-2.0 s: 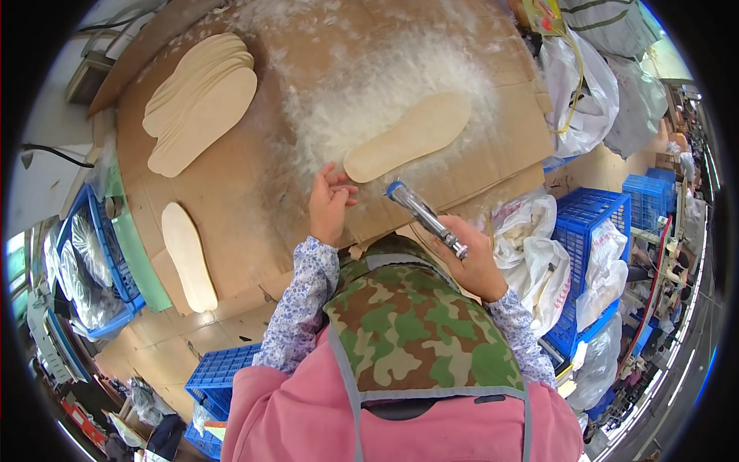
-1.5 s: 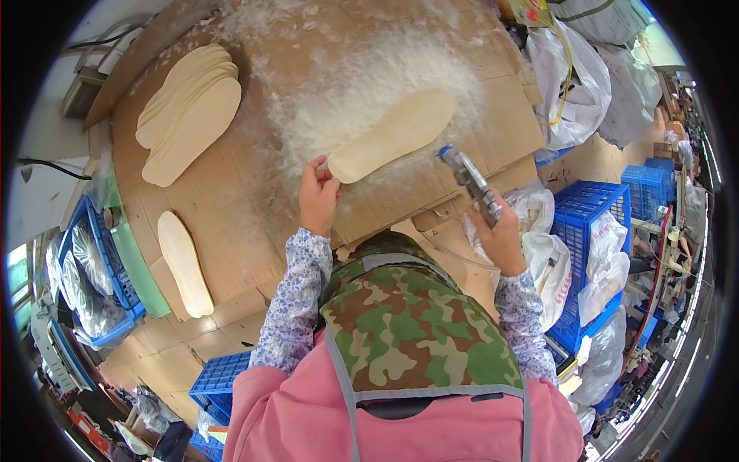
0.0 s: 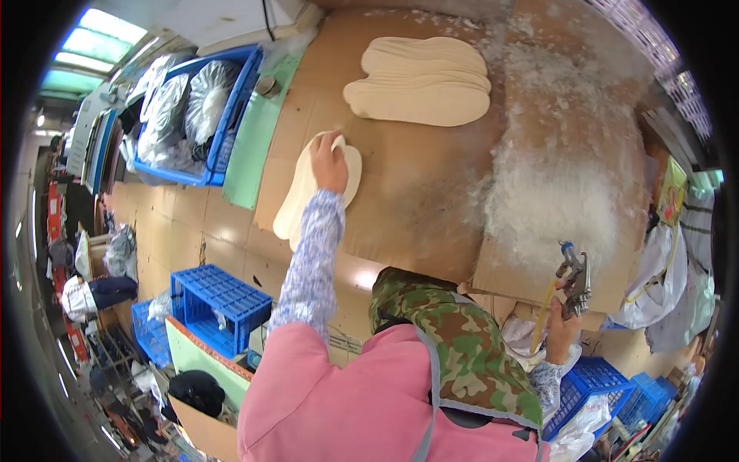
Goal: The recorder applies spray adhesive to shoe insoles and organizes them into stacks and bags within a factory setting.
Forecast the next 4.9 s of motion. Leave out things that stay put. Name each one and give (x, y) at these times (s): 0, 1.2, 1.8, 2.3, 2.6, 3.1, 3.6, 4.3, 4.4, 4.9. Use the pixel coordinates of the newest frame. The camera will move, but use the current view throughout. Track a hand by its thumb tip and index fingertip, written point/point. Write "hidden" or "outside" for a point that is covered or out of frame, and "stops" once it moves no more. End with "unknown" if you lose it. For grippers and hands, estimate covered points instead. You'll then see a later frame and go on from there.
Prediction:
metal spray gun with blue nozzle: (574, 277) (560, 309) (553, 279) (593, 283) (598, 293) (566, 299) (538, 296) (592, 315) (601, 316) (595, 289)
beige insole: (418, 104) (544, 230) (548, 233) (548, 233) (548, 233) (548, 233) (548, 233) (546, 228) (544, 225) (358, 182)
left hand: (334, 152)/(334, 134) (492, 233)/(494, 214) (489, 236)/(492, 217) (487, 234)/(492, 219) (487, 234)/(492, 218) (489, 235)/(496, 218) (487, 236)/(494, 218) (502, 226)/(504, 209) (503, 222)/(507, 205) (310, 250)/(301, 226)
right hand: (557, 301)/(561, 291) (547, 331)/(558, 317) (548, 304)/(557, 289) (583, 298)/(590, 292) (586, 306)/(592, 302) (556, 317)/(564, 310) (533, 318)/(542, 306) (568, 328)/(574, 324) (577, 328)/(580, 325) (576, 308)/(582, 295)

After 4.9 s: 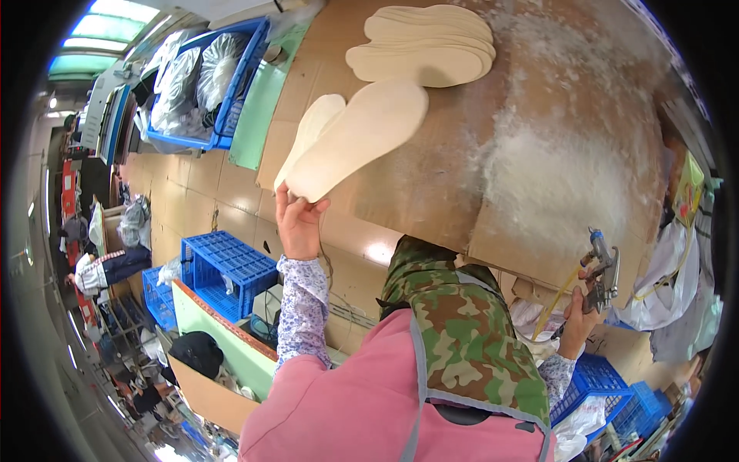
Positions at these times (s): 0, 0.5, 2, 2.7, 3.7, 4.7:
metal spray gun with blue nozzle: (602, 270) (589, 249) (572, 308) (560, 264) (589, 285) (525, 277)
beige insole: (356, 136) (331, 157) stops
beige insole: (418, 65) (418, 65) (553, 213) stops
left hand: (302, 199)/(296, 176) (290, 218)/(280, 214) (514, 194)/(515, 188) (491, 204)/(495, 185) (490, 204)/(499, 190) (486, 208)/(492, 185)
right hand: (580, 289)/(586, 276) (567, 271)/(578, 255) (549, 323)/(563, 311) (552, 287)/(561, 274) (577, 298)/(585, 294) (521, 299)/(531, 287)

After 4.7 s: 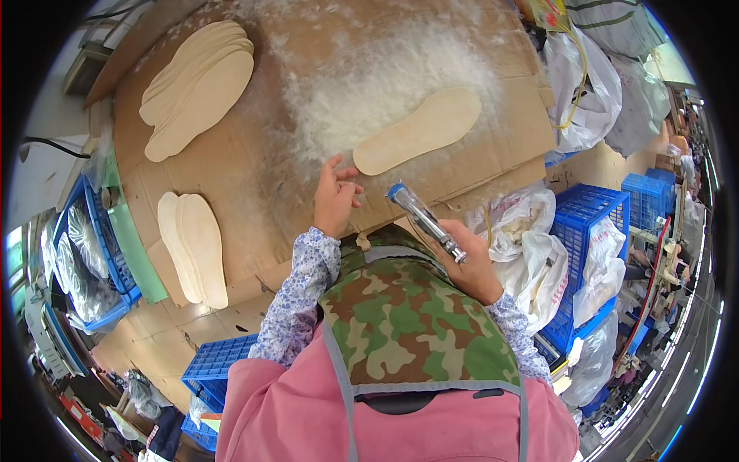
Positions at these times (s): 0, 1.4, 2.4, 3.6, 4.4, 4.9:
metal spray gun with blue nozzle: (426, 222) (489, 145) (505, 191) (497, 190) (513, 201) (435, 190)
beige insole: (418, 131) (202, 253) hidden hidden (218, 244) (218, 244)
beige insole: (203, 106) (203, 106) (216, 98) (238, 97) (438, 103) (415, 130)
left hand: (349, 183)/(340, 157) (211, 313)/(193, 298) (183, 136)/(175, 135) (203, 146)/(193, 137) (355, 106)/(358, 97) (341, 166)/(327, 144)
right hand: (438, 243)/(439, 226) (481, 182)/(478, 159) (490, 219)/(494, 201) (487, 219)/(488, 204) (497, 223)/(501, 209) (448, 219)/(449, 196)

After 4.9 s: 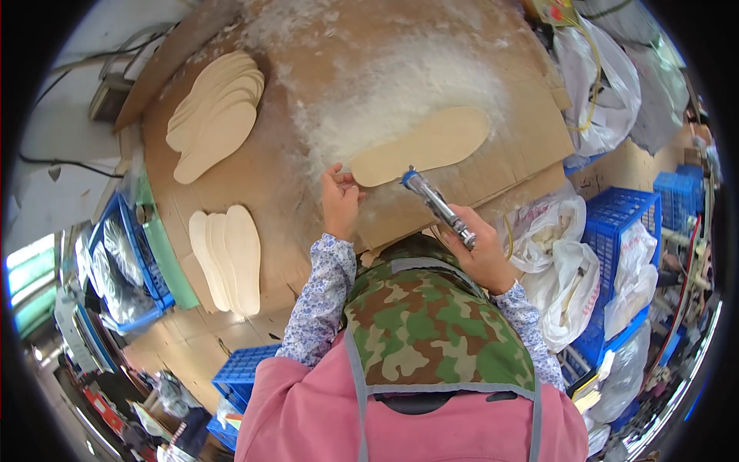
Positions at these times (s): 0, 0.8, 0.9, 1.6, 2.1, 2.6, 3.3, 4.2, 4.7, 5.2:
metal spray gun with blue nozzle: (439, 207) (467, 182) (477, 178) (504, 188) (459, 211) (418, 232) (536, 185) (476, 162) (474, 169) (485, 178)
beige insole: (421, 146) (421, 146) (421, 146) (421, 146) (421, 146) (421, 146) (408, 147) (261, 267) (240, 274) (240, 274)
left hand: (353, 185)/(339, 165) (352, 189)/(340, 168) (352, 190)/(342, 168) (351, 192)/(341, 168) (349, 193)/(340, 171) (349, 193)/(342, 171) (355, 176)/(348, 160) (271, 317)/(264, 314) (305, 275)/(300, 258) (297, 250)/(277, 232)
right hand: (452, 235)/(452, 212) (472, 210)/(473, 192) (481, 205)/(483, 186) (502, 212)/(508, 199) (464, 235)/(467, 220) (430, 254)/(432, 235) (519, 216)/(520, 210) (476, 198)/(474, 178) (469, 205)/(470, 182) (473, 216)/(474, 198)

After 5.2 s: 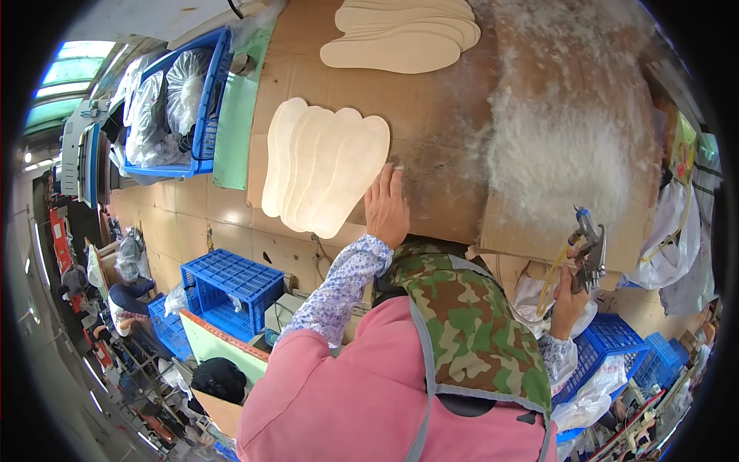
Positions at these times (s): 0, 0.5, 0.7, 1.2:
metal spray gun with blue nozzle: (589, 248) (582, 249) (579, 252) (579, 265)
left hand: (401, 200)/(397, 171) (367, 155)/(358, 136) (346, 102)/(335, 83) (322, 58)/(314, 48)
right hand: (566, 269)/(572, 257) (563, 265)/(562, 264) (560, 273)/(559, 270) (558, 282)/(560, 275)

